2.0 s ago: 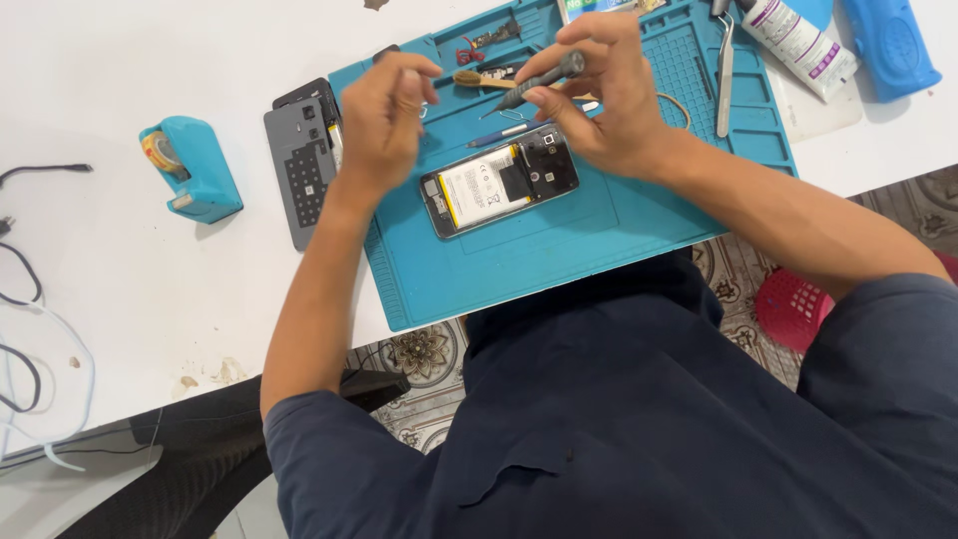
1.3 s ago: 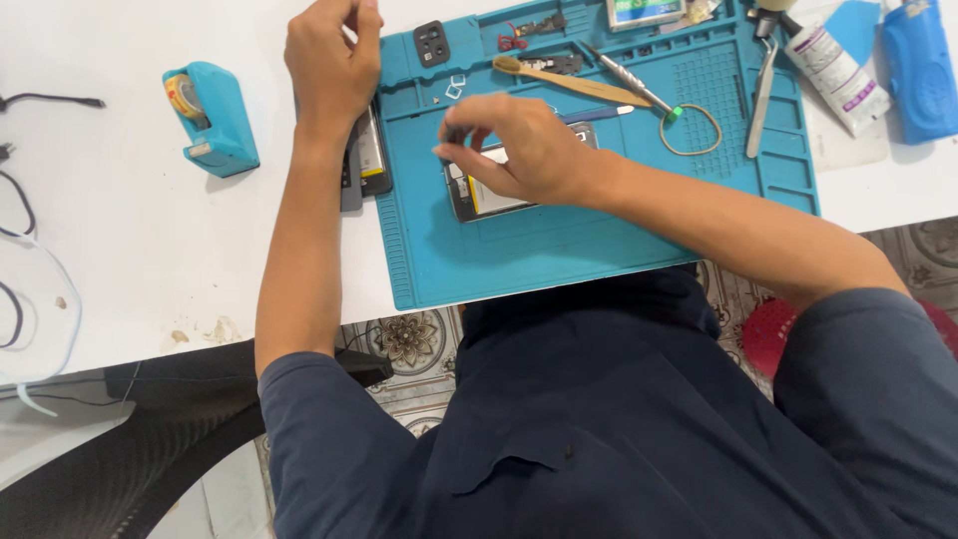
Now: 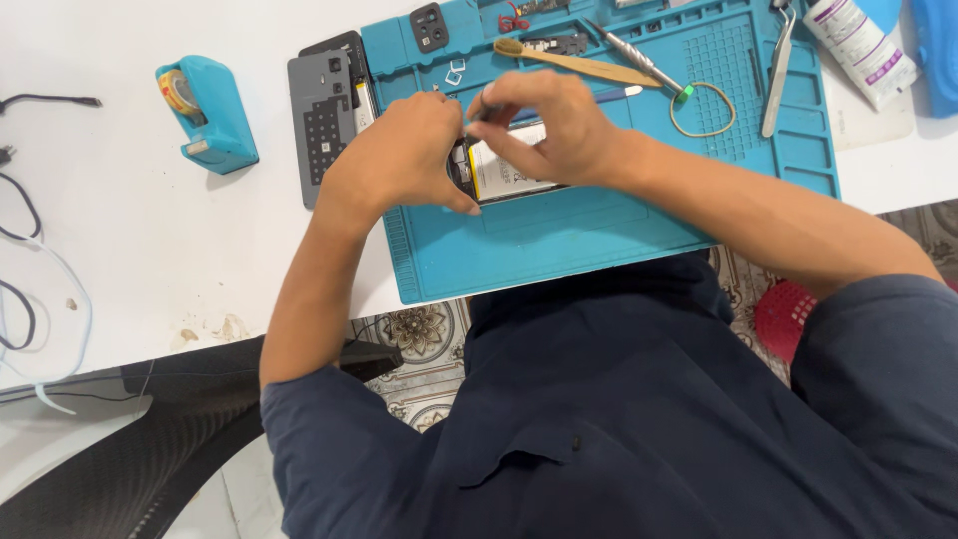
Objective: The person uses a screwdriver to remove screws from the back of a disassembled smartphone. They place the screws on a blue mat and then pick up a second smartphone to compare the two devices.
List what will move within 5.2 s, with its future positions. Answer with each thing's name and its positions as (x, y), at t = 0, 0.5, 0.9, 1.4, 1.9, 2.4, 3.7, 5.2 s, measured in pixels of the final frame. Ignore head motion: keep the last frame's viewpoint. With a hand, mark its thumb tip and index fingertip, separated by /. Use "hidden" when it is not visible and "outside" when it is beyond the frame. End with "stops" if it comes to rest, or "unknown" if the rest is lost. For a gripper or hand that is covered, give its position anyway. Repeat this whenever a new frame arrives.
dark grey precision screwdriver: (479, 115) (467, 122) (440, 126) (421, 129) (416, 128) (450, 119) (458, 103) outside
left hand: (469, 215)/(446, 142) (477, 196)/(453, 139) (460, 198)/(440, 137) (452, 204)/(435, 142) (449, 201)/(429, 140) (484, 192)/(459, 129) (486, 185)/(446, 118) (450, 70)/(433, 40)
right hand: (478, 131)/(487, 97) (465, 138)/(472, 104) (445, 145)/(443, 112) (431, 156)/(412, 121) (428, 157)/(415, 110) (470, 142)/(459, 109) (463, 132)/(453, 97) outside

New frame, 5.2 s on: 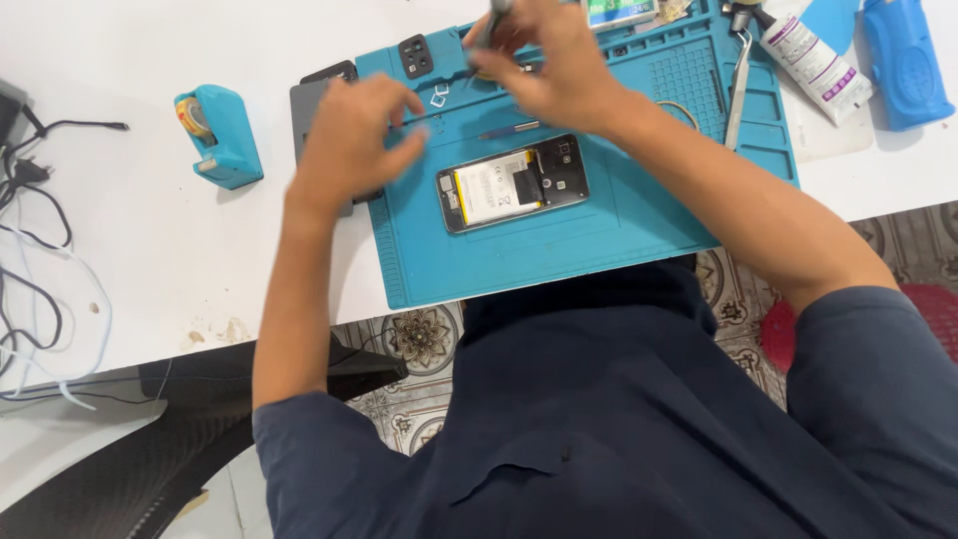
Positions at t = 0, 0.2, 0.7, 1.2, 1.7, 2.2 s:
dark grey precision screwdriver: (485, 33) (465, 80) (458, 66) (421, 76) (390, 94) (379, 99)
left hand: (434, 133)/(418, 109) (422, 63)/(413, 61) (420, 141)/(405, 59) (392, 140)/(359, 52) (362, 141)/(326, 73) (368, 155)/(311, 43)
right hand: (474, 56)/(475, 24) (455, 100)/(443, 50) (437, 83)/(440, 17) (398, 84)/(404, 24) (370, 99)/(374, 42) (358, 104)/(363, 59)

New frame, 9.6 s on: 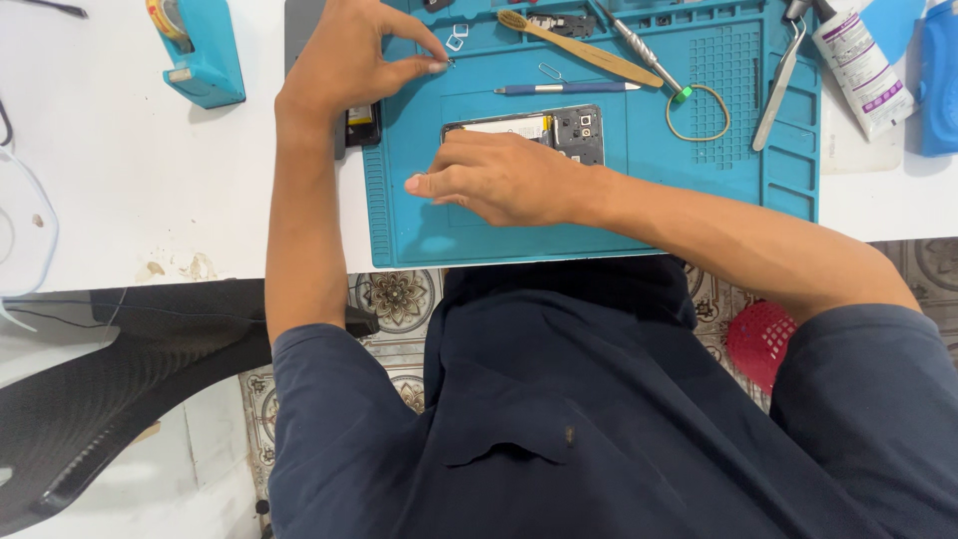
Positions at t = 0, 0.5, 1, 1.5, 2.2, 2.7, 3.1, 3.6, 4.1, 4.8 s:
dark grey precision screwdriver: hidden (467, 112) outside outside (532, 4) (522, 18) (521, 18) (520, 18) (515, 20) (491, 50)
left hand: (450, 71)/(446, 49) (449, 67)/(456, 50) (448, 58)/(472, 60) (448, 61)/(472, 60) (457, 59)/(482, 54) (461, 62)/(485, 56) (467, 61)/(485, 56) (465, 65)/(483, 56) (465, 70)/(481, 54) (460, 74)/(471, 55)
right hand: (442, 202)/(406, 187) (464, 141)/(454, 99) (516, 18)/outside (512, 25)/outside (514, 29)/outside (510, 45)/outside (511, 46)/outside (508, 43)/outside (505, 42)/outside (490, 67)/(504, 27)

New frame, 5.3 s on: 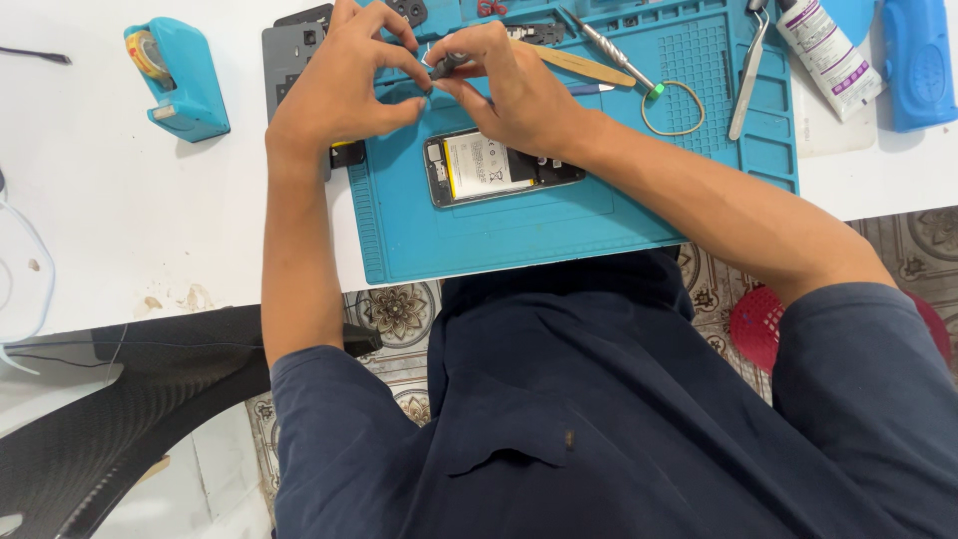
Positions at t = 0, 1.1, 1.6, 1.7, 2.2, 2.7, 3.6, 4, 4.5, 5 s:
dark grey precision screwdriver: (445, 67) (435, 75) (436, 76) (440, 66) (586, 87) (631, 123) (573, 134) (568, 135) (544, 140) (540, 142)
left hand: (417, 107)/(422, 88) (422, 107)/(416, 87) (426, 109)/(419, 83) (431, 116)/(421, 65) (438, 110)/(424, 57) (486, 162)/(470, 118) (506, 161)/(476, 115) (505, 161)/(477, 116) (504, 156)/(473, 115) (471, 97)/(453, 83)
right hand: (441, 84)/(452, 43) (437, 92)/(444, 51) (434, 92)/(442, 54) (431, 84)/(445, 41) (567, 106)/(631, 55) (611, 134)/(666, 98) (563, 148)/(602, 116) (555, 148)/(588, 113) (538, 155)/(549, 125) (537, 155)/(550, 129)

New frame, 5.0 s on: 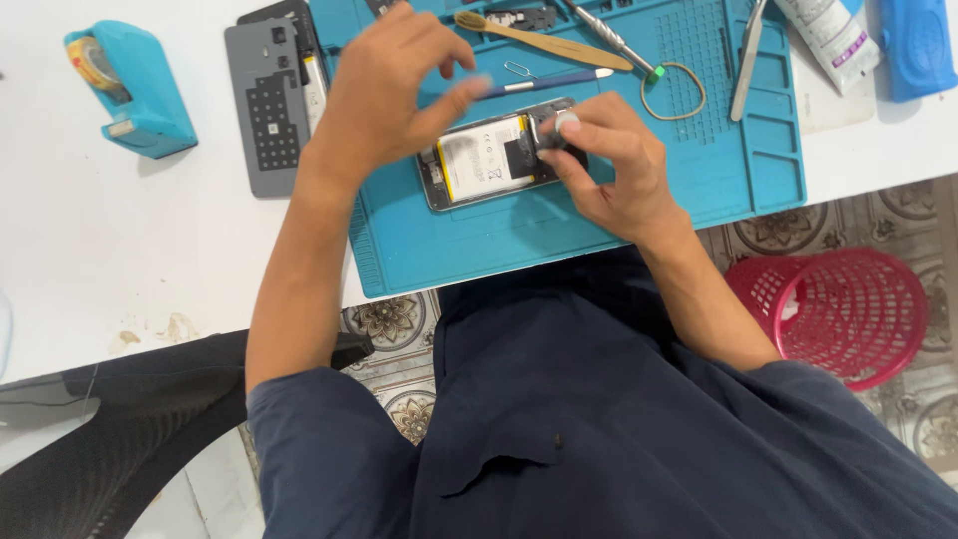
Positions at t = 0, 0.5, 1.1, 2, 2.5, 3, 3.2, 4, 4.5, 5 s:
dark grey precision screwdriver: (554, 133) (552, 128) (547, 138) (346, 3) outside outside outside (484, 7) (495, 35) (492, 46)
left hand: (474, 90)/(453, 77) (381, 33)/(370, 32) (382, 67)/(376, 38) (386, 97)/(328, 84) (385, 98)/(328, 103) (393, 96)/(337, 86) (381, 101)/(321, 95) (464, 85)/(442, 82) (460, 95)/(440, 87) (460, 92)/(447, 83)
right hand: (547, 147)/(569, 119) (544, 146)/(565, 119) (537, 153)/(556, 127) outside outside outside outside (478, 23)/outside (486, 58)/outside (484, 75)/(520, 21)

